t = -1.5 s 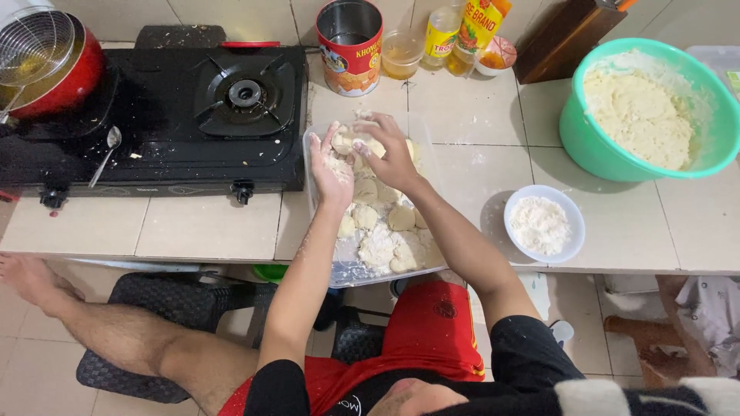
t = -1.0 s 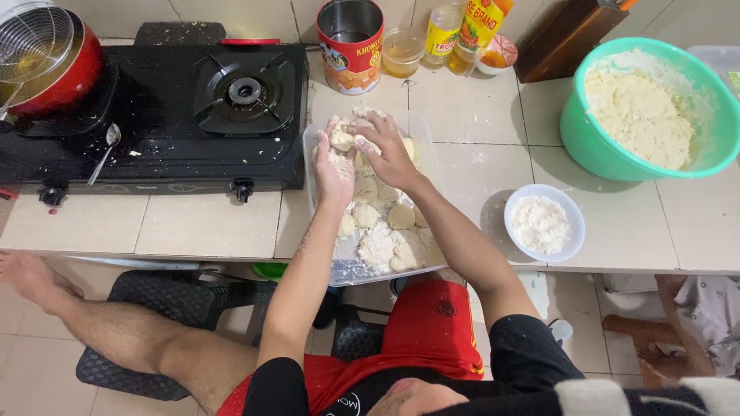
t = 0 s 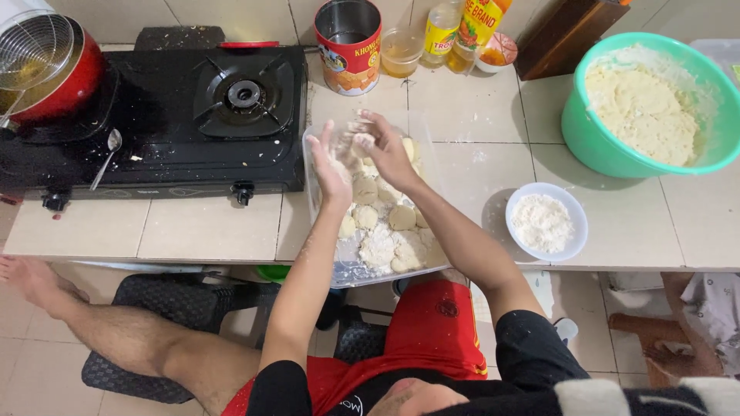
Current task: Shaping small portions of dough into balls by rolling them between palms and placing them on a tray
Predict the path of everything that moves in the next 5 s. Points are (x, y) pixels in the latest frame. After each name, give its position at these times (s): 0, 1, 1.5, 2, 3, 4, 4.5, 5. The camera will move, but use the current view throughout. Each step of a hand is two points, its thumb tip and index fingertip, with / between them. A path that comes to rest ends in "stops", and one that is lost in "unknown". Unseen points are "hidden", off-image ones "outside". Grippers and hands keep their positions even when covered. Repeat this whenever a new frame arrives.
small pale dough ball: (346, 150) (363, 171) hidden hidden hidden hidden hidden hidden
left hand: (309, 137)/(330, 119) (318, 141)/(342, 114) (303, 151)/(337, 132) (307, 152)/(337, 133) (321, 148)/(346, 128) (334, 126)/(366, 105) (332, 126)/(365, 111) (339, 125)/(375, 112)
right hand: (358, 137)/(359, 112) (376, 165)/(355, 118) (353, 187)/(330, 137) (356, 180)/(335, 133) (352, 156)/(345, 116) (365, 112)/(362, 77) (365, 131)/(362, 93) (379, 122)/(382, 80)

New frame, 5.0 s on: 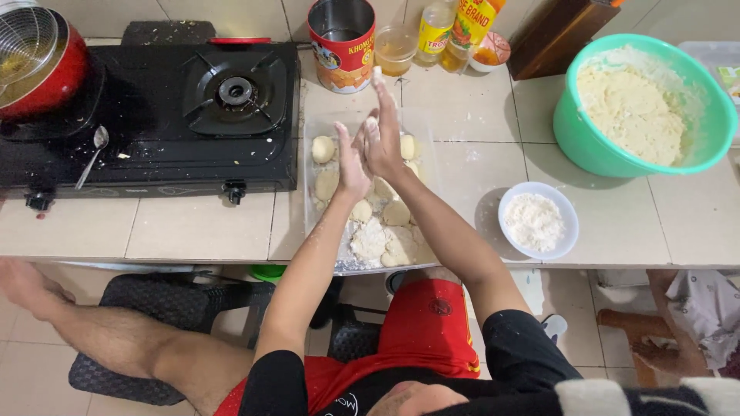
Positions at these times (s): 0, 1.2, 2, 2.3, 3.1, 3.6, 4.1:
small pale dough ball: hidden (381, 147) (367, 145) (369, 145) (376, 145) (371, 148) (366, 153)
left hand: (335, 125)/(370, 111) (355, 128)/(386, 111) (317, 137)/(322, 102) (316, 138)/(329, 104) (332, 138)/(347, 99) (324, 133)/(340, 104) (325, 128)/(344, 99)
right hand: (375, 122)/(378, 79) (406, 109)/(414, 71) (374, 110)/(378, 87) (345, 133)/(345, 99) (409, 101)/(390, 80) (390, 116)/(387, 79) (391, 131)/(379, 83)

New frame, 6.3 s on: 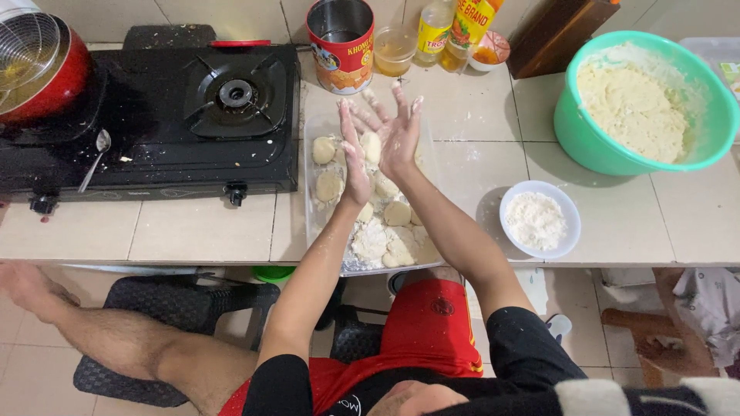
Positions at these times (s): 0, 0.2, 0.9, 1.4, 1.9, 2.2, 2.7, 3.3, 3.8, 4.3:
small pale dough ball: (370, 147) (363, 153) (383, 138) (383, 142) (366, 151) (354, 158) (357, 155) (359, 150) (348, 152) (354, 158)
left hand: (343, 142)/(344, 104) (323, 138)/(332, 110) (328, 139)/(362, 105) (327, 147)/(333, 107) (321, 133)/(353, 126) (315, 131)/(359, 120) (314, 134)/(351, 114) (310, 136)/(332, 111) (317, 134)/(353, 126) (310, 138)/(350, 120)
right hand: (425, 101)/(399, 85) (414, 113)/(395, 84) (416, 118)/(425, 85) (413, 100)/(407, 86) (400, 130)/(389, 87) (404, 162)/(401, 91) (396, 130)/(396, 85) (403, 112)/(384, 89) (400, 142)/(390, 86) (385, 146)/(380, 87)

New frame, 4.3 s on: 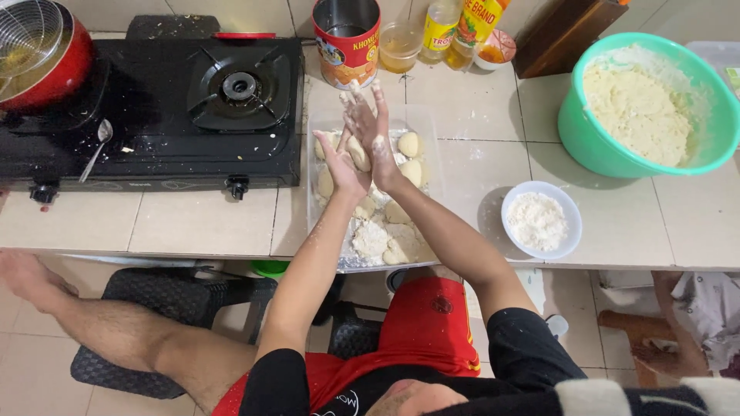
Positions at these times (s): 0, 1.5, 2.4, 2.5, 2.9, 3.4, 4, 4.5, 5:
small pale dough ball: (358, 154) (358, 151) (360, 142) (365, 140) (369, 144) (372, 149) (361, 158) (354, 155) (335, 151)
left hand: (314, 132)/(354, 115) (305, 135)/(341, 109) (301, 134)/(335, 101) (307, 133)/(344, 100) (355, 133)/(386, 111) (351, 138)/(340, 105) (316, 134)/(357, 125) (310, 133)/(354, 119) (285, 132)/(332, 112)
right hand: (390, 141)/(386, 82) (382, 151)/(386, 88) (382, 122)/(396, 88) (384, 119)/(397, 87) (406, 101)/(409, 76) (405, 106)/(391, 99) (406, 130)/(387, 97) (407, 142)/(412, 88) (383, 147)/(386, 94)

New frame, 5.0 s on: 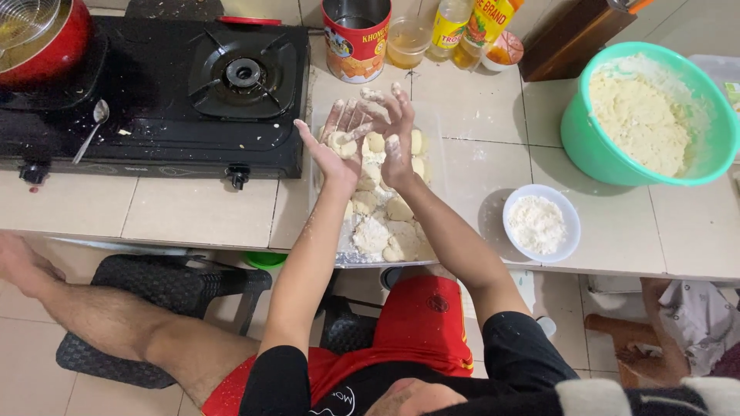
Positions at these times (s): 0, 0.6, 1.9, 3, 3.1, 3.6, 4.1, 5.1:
small pale dough ball: (342, 144) (359, 146) (360, 147) (358, 144) (357, 143) hidden hidden (357, 147)
left hand: (293, 122)/(341, 105) (365, 117)/(353, 101) (350, 115)/(353, 107) (348, 116)/(356, 112) (341, 114)/(353, 111) (359, 115)/(352, 106) (380, 120)/(369, 115) (343, 111)/(346, 105)
right hand: (395, 143)/(400, 90) (401, 131)/(417, 84) (403, 131)/(428, 89) (386, 137)/(390, 83) (383, 135)/(391, 83) (396, 124)/(403, 80) (413, 114)/(415, 77) (398, 123)/(409, 83)

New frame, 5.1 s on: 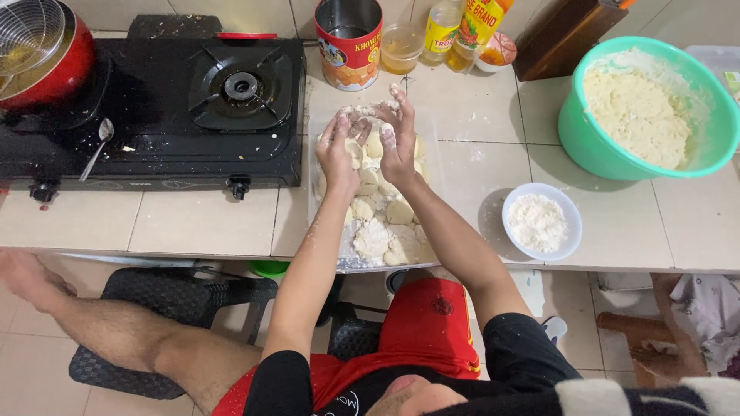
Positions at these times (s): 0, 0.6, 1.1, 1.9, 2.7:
left hand: (337, 118)/(340, 112) (328, 117)/(345, 127) (350, 118)/(354, 120) (344, 120)/(340, 98) (350, 121)/(334, 94)
right hand: (389, 127)/(398, 88) (381, 119)/(400, 87) (384, 116)/(403, 84) (375, 120)/(398, 80) (358, 130)/(384, 86)

